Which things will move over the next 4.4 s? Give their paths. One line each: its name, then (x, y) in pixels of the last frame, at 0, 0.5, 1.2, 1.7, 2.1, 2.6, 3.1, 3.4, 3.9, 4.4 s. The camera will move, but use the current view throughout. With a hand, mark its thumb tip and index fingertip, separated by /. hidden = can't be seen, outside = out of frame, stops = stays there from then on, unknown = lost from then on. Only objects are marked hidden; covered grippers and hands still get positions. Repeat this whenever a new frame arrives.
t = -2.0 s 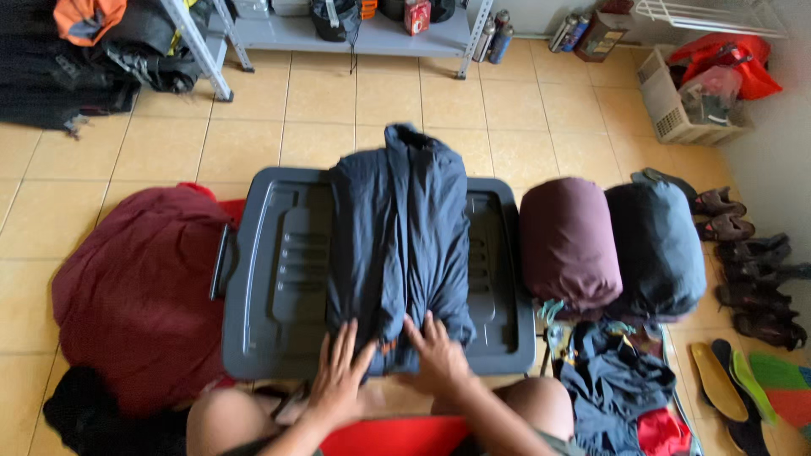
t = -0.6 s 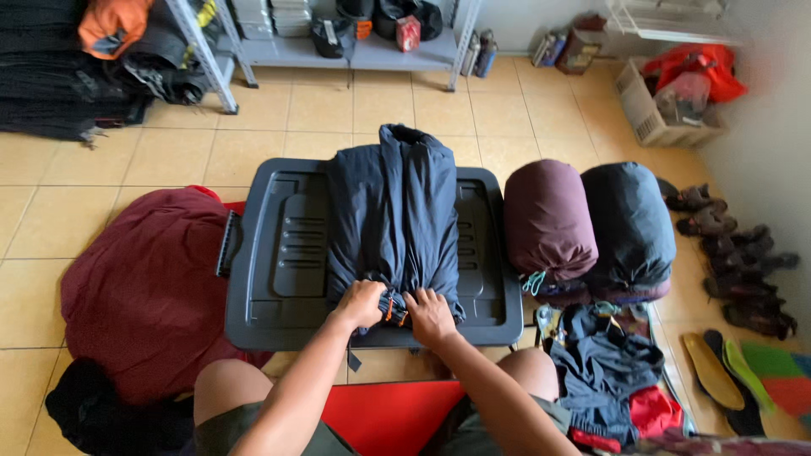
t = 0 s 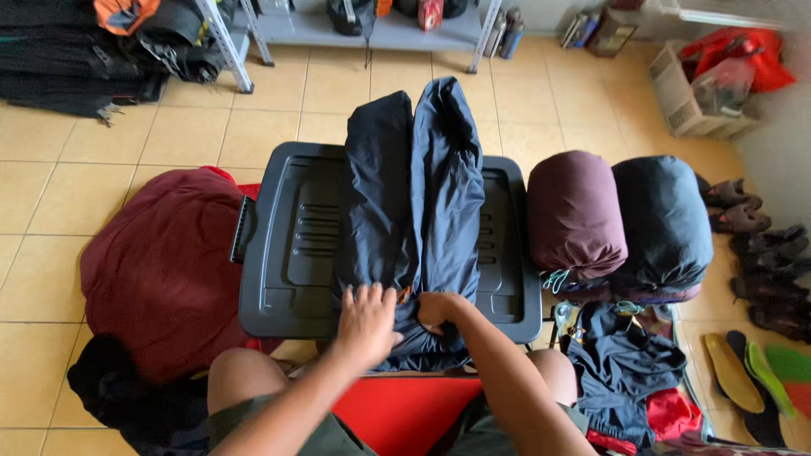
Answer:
navy blue sleeping bag: (412, 234) (409, 230) (411, 232) (407, 235) (411, 229) (412, 223) (413, 215) stops
left hand: (399, 345)/(391, 299) (388, 347)/(395, 304) (385, 326)/(397, 297) (388, 350)/(396, 303) (391, 325)/(399, 306) (396, 322)/(399, 294) (387, 318)/(393, 272) (379, 325)/(385, 305) (382, 313)/(388, 287) (311, 278)/(313, 303)
right hand: (428, 331)/(429, 336) (438, 328)/(426, 323) (430, 267)/(437, 265) (407, 300)/(417, 268) (428, 294)/(422, 260) (446, 334)/(442, 299) (435, 320)/(439, 286) (439, 330)/(442, 292) (427, 347)/(402, 281) (430, 324)/(406, 275)

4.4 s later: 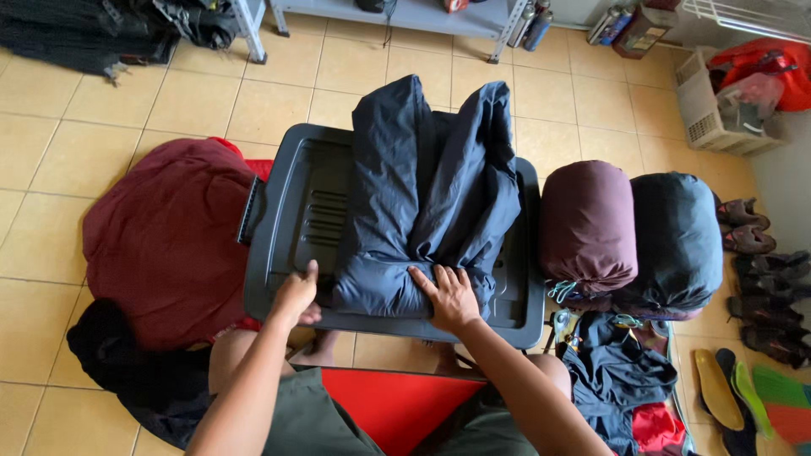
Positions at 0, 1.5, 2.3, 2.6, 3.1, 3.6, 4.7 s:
navy blue sleeping bag: (424, 215) (425, 227) (415, 230) (415, 218) (415, 214) (411, 211) (407, 206)
left hand: (318, 269)/(318, 294) (383, 328)/(387, 285) (388, 345)/(400, 303) (386, 336)/(399, 293) (386, 325)/(419, 270) (385, 318)/(413, 271) (388, 313)/(411, 269)
right hand: (432, 324)/(413, 274) (422, 332)/(405, 281) (432, 248)/(441, 239) (402, 259)/(420, 236) (425, 278)/(408, 265) (410, 190)/(448, 141) (369, 166)/(378, 133)

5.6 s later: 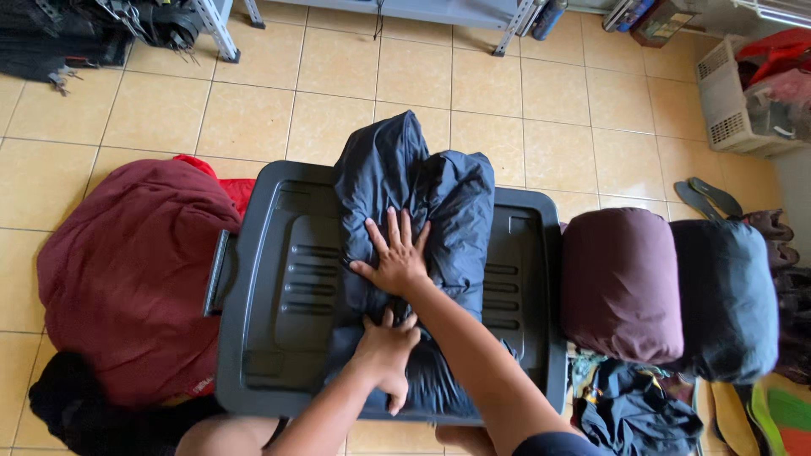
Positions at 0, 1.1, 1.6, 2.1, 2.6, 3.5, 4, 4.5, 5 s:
navy blue sleeping bag: (414, 272) (418, 298) (421, 293) (422, 288) (421, 300) (414, 298) (409, 285) (413, 283) (417, 279)
left hand: (388, 415)/(414, 337) (366, 406)/(385, 354) (360, 397)/(387, 346) (413, 434)/(428, 338) (408, 425)/(423, 348) (413, 431)/(422, 350) (408, 419)/(418, 341) (413, 403)/(423, 331) (412, 396)/(422, 328)
right hand: (353, 270)/(369, 224) (463, 414)/(437, 352) (463, 404)/(433, 342) (476, 403)/(445, 338) (468, 409)/(516, 365) (430, 262)/(458, 224) (405, 267)/(416, 243) (376, 228)/(393, 190) (384, 223)/(405, 190)

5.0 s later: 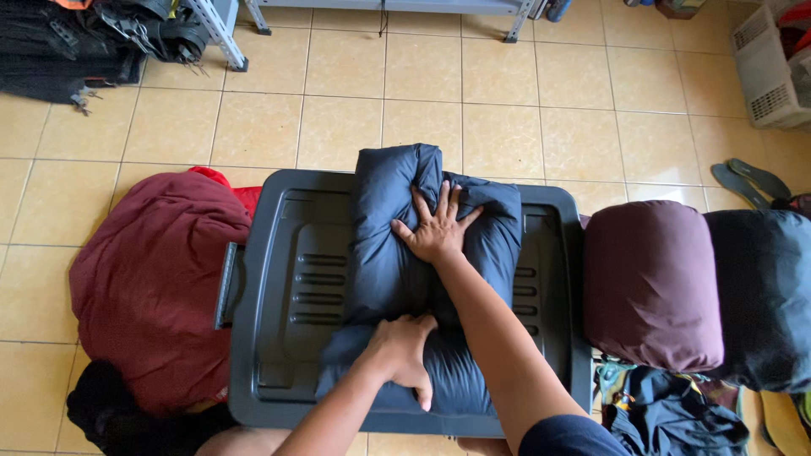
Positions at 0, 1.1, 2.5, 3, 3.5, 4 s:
navy blue sleeping bag: (428, 285) (428, 334) (430, 337) (424, 333) (427, 323) (427, 318)
left hand: (424, 410)/(434, 336) (431, 430)/(438, 382) (419, 447)/(430, 358) (418, 448)/(429, 360) (430, 431)/(434, 330) (379, 396)/(390, 316)
right hand: (392, 227)/(415, 192) (490, 452)/(458, 368) (497, 436)/(554, 372) (494, 420)/(534, 347) (470, 417)/(452, 335) (466, 401)/(450, 317)

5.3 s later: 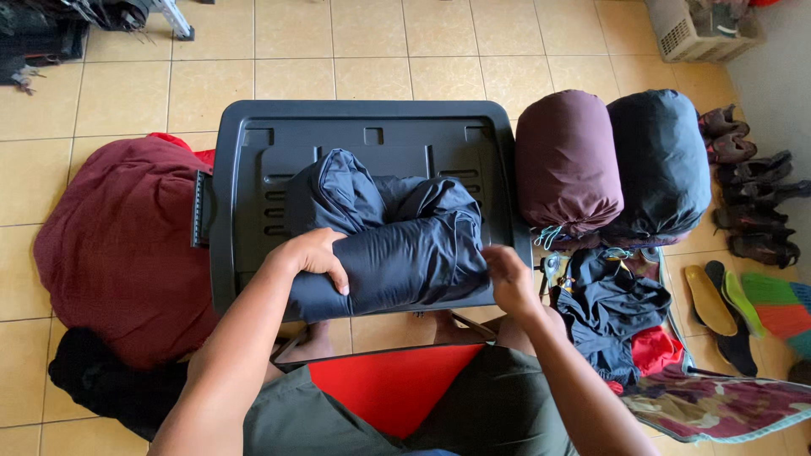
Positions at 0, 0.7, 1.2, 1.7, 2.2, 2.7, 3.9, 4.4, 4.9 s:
navy blue sleeping bag: (384, 247) (386, 242) (383, 234) (384, 237) (384, 253) (384, 246) (407, 218) (412, 208) (426, 204)
left hand: (351, 299)/(357, 254) (357, 292)/(357, 243) (353, 294)/(349, 217) (349, 268)/(352, 216) (351, 282)/(356, 241) (365, 304)/(360, 223) (436, 258)/(366, 245) (421, 259)/(384, 210) (440, 233)/(404, 180)
right hand: (492, 273)/(482, 257) (456, 294)/(414, 225) (442, 273)/(406, 205) (433, 249)/(403, 212) (440, 322)/(395, 245) (441, 293)/(401, 228) (410, 193)/(442, 174) (389, 222)/(426, 177) (476, 277)/(467, 260)

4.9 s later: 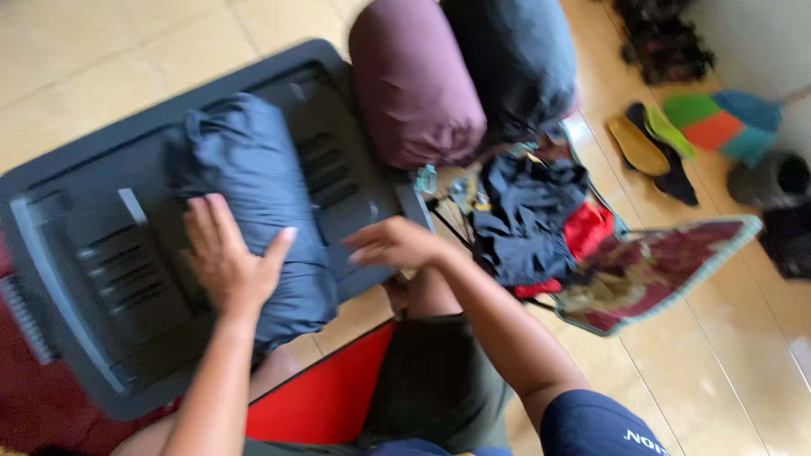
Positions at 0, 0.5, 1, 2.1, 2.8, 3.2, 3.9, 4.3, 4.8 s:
navy blue sleeping bag: (257, 215) (270, 207) (273, 208) (253, 227) (258, 221) (255, 208) (246, 232) (270, 266) (330, 290)
dark stuff sack with yellow tabs: (526, 196) (531, 193) (533, 199) (558, 194) (536, 160) (135, 169) (101, 251) stops
left hand: (292, 239)/(214, 201) (298, 231)/(222, 197) (301, 228)/(226, 194) (298, 241)/(220, 203) (305, 239)/(228, 202) (296, 244)/(243, 209) (250, 242)/(181, 228) (250, 286)/(210, 242) (291, 332)/(304, 280)
right hand: (355, 267)/(345, 247) (545, 234)/(548, 232) (458, 244)/(474, 219) (606, 214)/(608, 210) (545, 118)/(549, 128) (78, 258)/(53, 252) (250, 207)/(283, 207) (307, 218)/(291, 226) (332, 240)/(330, 204)

